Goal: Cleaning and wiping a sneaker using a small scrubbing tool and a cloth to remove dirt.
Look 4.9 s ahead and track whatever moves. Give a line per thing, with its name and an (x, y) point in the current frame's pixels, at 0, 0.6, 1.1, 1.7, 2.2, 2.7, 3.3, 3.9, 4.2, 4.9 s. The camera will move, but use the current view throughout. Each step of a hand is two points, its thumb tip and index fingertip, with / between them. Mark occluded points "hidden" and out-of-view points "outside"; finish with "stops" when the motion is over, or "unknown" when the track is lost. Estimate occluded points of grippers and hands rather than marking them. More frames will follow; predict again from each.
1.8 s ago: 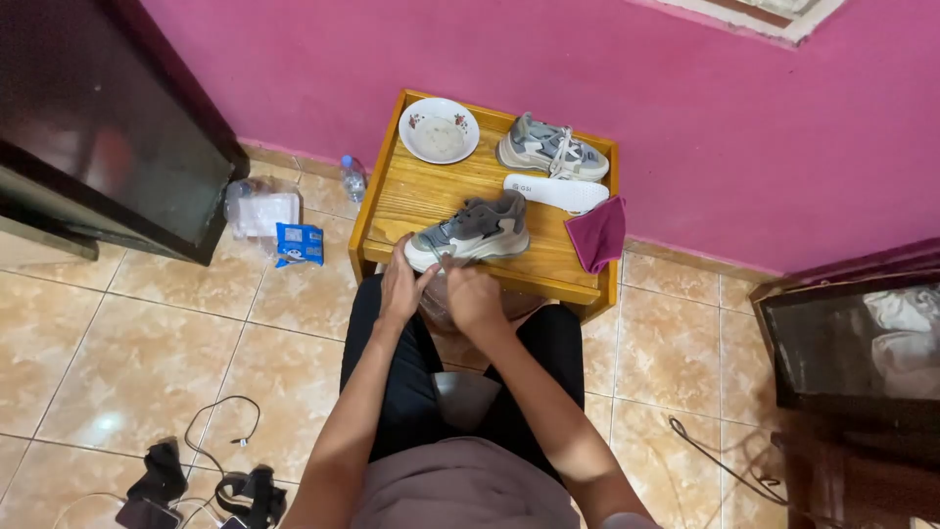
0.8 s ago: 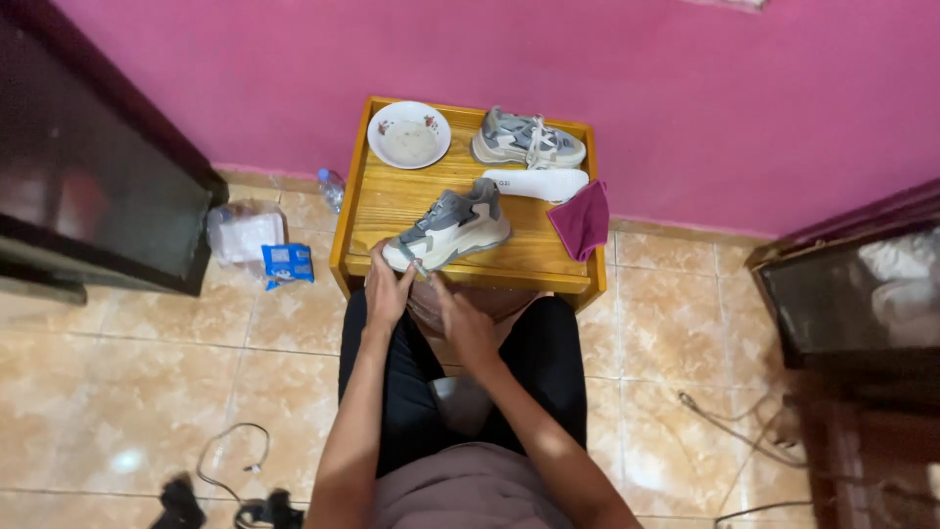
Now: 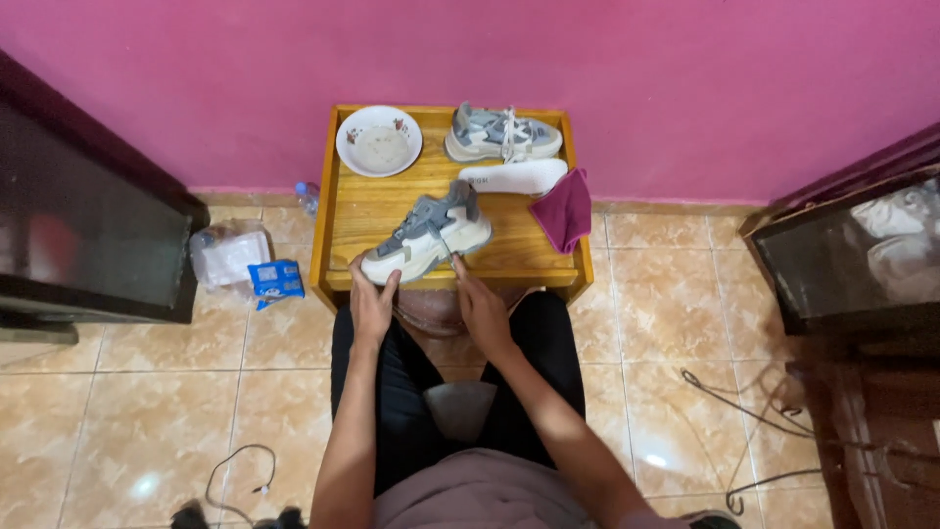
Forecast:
teal toothbrush: (451, 253) (464, 256) (471, 208) (487, 246) (492, 236) (462, 233) (463, 252) (428, 281) (426, 276) (422, 264)
right hand: (460, 286)/(454, 258) (464, 278)/(467, 249) (473, 234)/(476, 208) (490, 271)/(492, 255) (496, 259)/(498, 238) (469, 268)/(472, 237) (462, 266)/(461, 247) (427, 328)/(425, 308) (424, 310)/(426, 307) (430, 278)/(422, 264)

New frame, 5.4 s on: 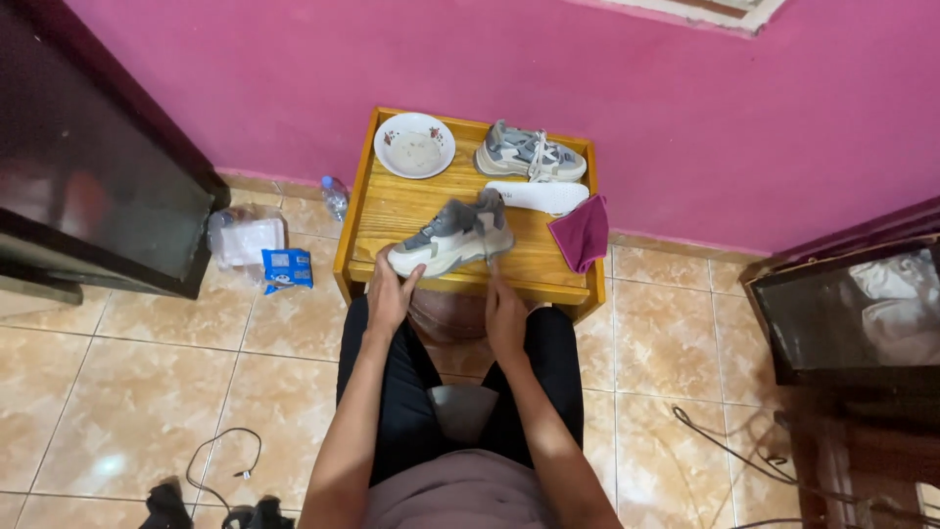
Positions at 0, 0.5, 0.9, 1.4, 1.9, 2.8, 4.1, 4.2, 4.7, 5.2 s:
grey and white sneaker without laces: (452, 238) (451, 234) (454, 229) (453, 235) (451, 241) (476, 249) (479, 252) stops
teal toothbrush: (489, 253) (497, 255) (462, 257) (498, 253) (506, 245) (463, 285) (471, 294) (477, 282) (461, 304) (470, 297)
left hand: (423, 263)/(394, 246) (417, 256)/(391, 243) (413, 248)/(393, 235) (418, 256)/(397, 237) (419, 264)/(391, 246) (457, 286)/(431, 238) (460, 287)/(438, 239) (459, 289)/(439, 243) (450, 296)/(437, 249) (450, 293)/(432, 250)
right hand: (489, 285)/(492, 261) (493, 274)/(498, 248) (468, 294)/(468, 264) (491, 272)/(493, 254) (506, 263)/(509, 240) (474, 315)/(470, 290) (485, 337)/(483, 310) (489, 316)/(488, 288) (473, 339)/(469, 310) (470, 323)/(475, 289)

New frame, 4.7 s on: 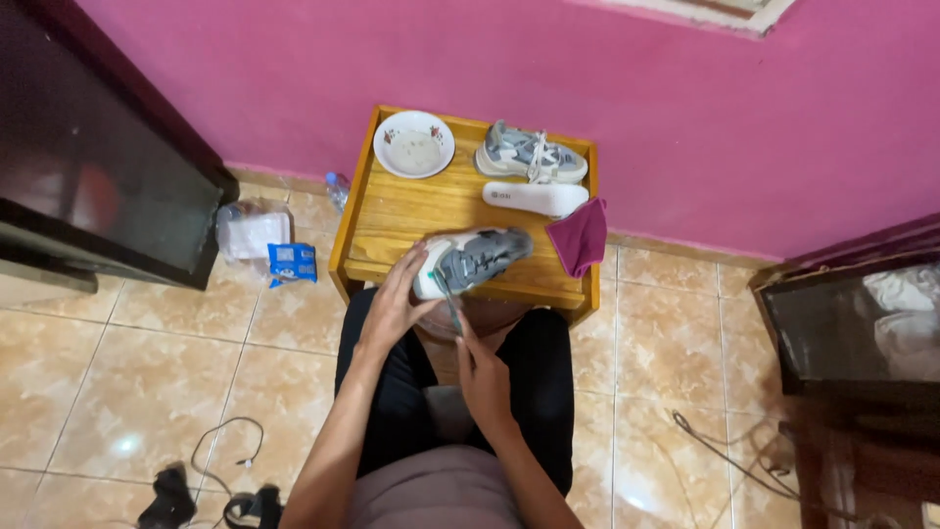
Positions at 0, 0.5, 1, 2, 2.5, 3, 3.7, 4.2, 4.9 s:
grey and white sneaker without laces: (470, 262) (466, 260) (456, 254) (459, 259) (451, 252) (459, 254) (449, 244) stops
teal toothbrush: (451, 307) (460, 300) (459, 287) (448, 300) (443, 290) (458, 286) (441, 283) (455, 286) (438, 274)
left hand: (441, 298)/(427, 252) (441, 295)/(422, 253) (440, 292)/(412, 248) (437, 296)/(415, 255) (439, 286)/(404, 247) (445, 290)/(419, 246) (449, 280)/(407, 239) (449, 281)/(410, 241) (435, 278)/(419, 270)
right hand: (461, 342)/(459, 314) (459, 326)/(465, 292) (471, 335)/(476, 305) (463, 341)/(462, 313) (454, 321)/(453, 291) (470, 325)/(470, 295) (452, 329)/(453, 298) (461, 323)/(463, 293) (451, 307)/(450, 278)

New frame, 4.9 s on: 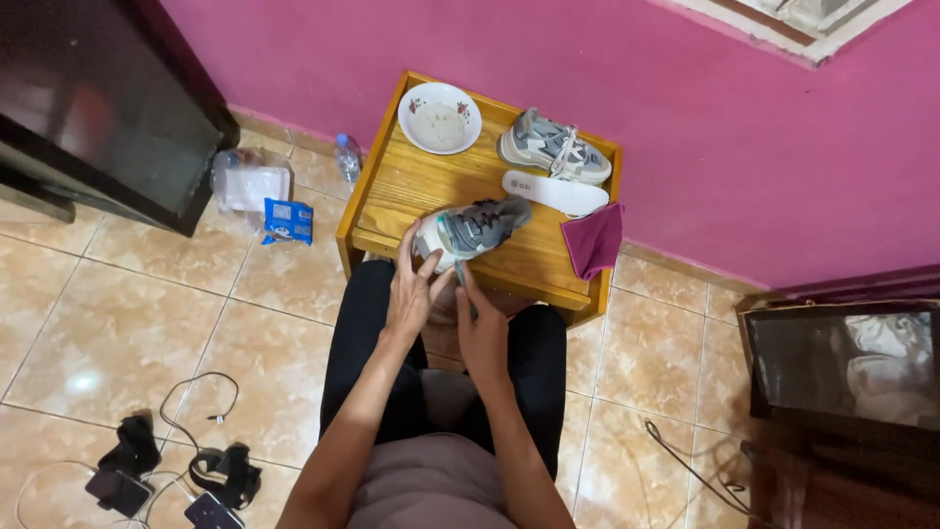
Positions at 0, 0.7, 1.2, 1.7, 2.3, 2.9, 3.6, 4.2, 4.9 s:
grey and white sneaker without laces: (470, 232) (474, 233) (475, 234) (477, 234) (485, 235) (483, 232) (470, 234) (465, 246) (475, 254)
teal toothbrush: (455, 257) (455, 245) (470, 263) (470, 261) (452, 291) (471, 275) (472, 264) (458, 282) (468, 278)
left hand: (451, 261)/(438, 251) (454, 263)/(437, 254) (454, 262)/(436, 252) (456, 263)/(439, 250) (475, 266)/(435, 239) (465, 264)/(433, 231) (445, 268)/(417, 224) (440, 284)/(419, 246) (441, 292)/(426, 265)
right hand: (464, 293)/(466, 263) (465, 282)/(469, 258) (478, 294)/(479, 268) (477, 296)/(480, 266) (462, 322)/(467, 292) (473, 321)/(480, 290) (467, 294)/(469, 263) (464, 308)/(469, 280) (468, 308)/(473, 281)

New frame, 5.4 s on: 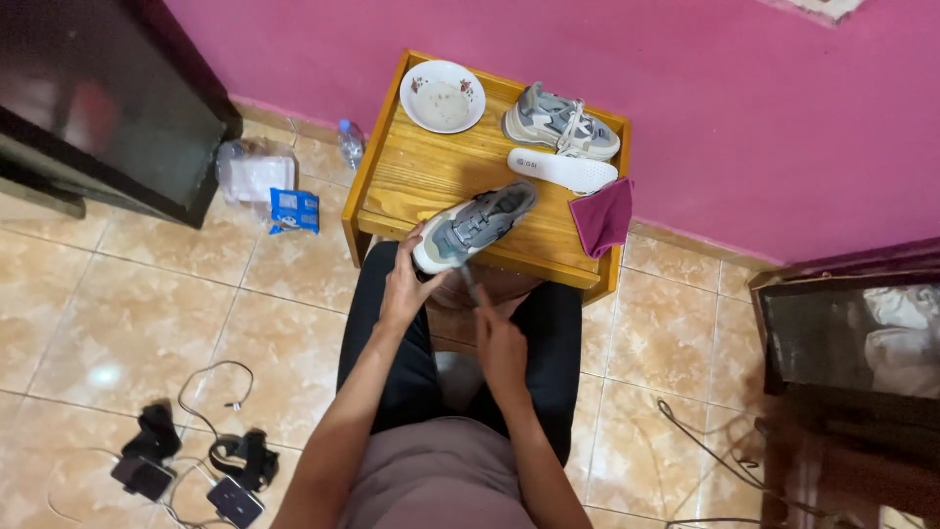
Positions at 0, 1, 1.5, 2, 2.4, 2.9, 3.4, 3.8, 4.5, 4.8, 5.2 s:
teal toothbrush: (468, 279) (465, 272) (459, 280) (458, 280) (458, 276) (473, 263) (463, 276) (453, 271) (451, 274) (433, 284) (457, 269)
left hand: (453, 271)/(423, 238) (419, 253)/(418, 235) (429, 259)/(419, 237) (423, 259)/(418, 237) (422, 257)/(418, 235) (417, 251)/(418, 235) (417, 246)/(419, 233) (438, 260)/(422, 233) (401, 244)/(419, 233) (400, 244)/(418, 234) (442, 265)/(420, 230)
right hand: (480, 315)/(480, 285) (478, 311)/(479, 283) (464, 306)/(468, 275) (469, 319)/(469, 291) (469, 315)/(471, 286) (484, 301)/(485, 274) (470, 316)/(474, 288) (466, 313)/(469, 282) (463, 315)/(466, 284) (453, 319)/(451, 291) (456, 282)/(458, 254)

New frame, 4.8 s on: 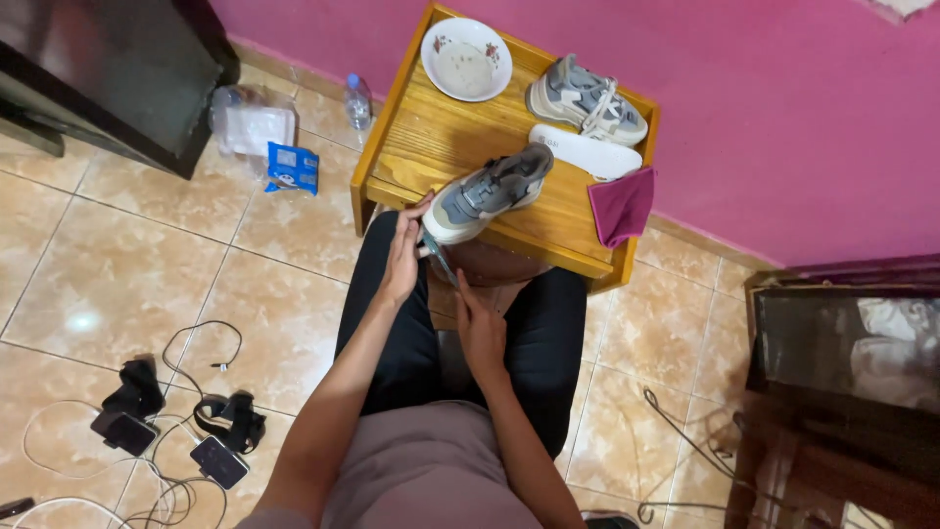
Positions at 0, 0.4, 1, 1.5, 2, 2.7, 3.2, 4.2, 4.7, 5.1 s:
grey and white sneaker without laces: (488, 194) (486, 194) (486, 191) (483, 194) (466, 189) (467, 190) (469, 189) (467, 177) stops
teal toothbrush: (442, 262) (471, 248) (480, 245) (469, 256) (507, 225) (509, 209) (497, 221) (511, 216) (475, 232) (452, 233)
left hand: (411, 216)/(429, 207) (454, 243)/(433, 203) (465, 240)/(432, 192) (466, 240)/(435, 192) (445, 214)/(399, 189) (443, 216)/(405, 189) (444, 211)/(407, 187) (433, 194)/(387, 180) (435, 203)/(387, 186) (417, 207)/(387, 190)
right hand: (460, 299)/(461, 271) (468, 262)/(472, 232) (486, 275)/(487, 252) (474, 283)/(478, 256) (502, 248)/(501, 237) (501, 227)/(507, 201) (494, 254)/(499, 229) (504, 256)/(514, 234) (473, 266)/(481, 238) (458, 274)/(466, 244)

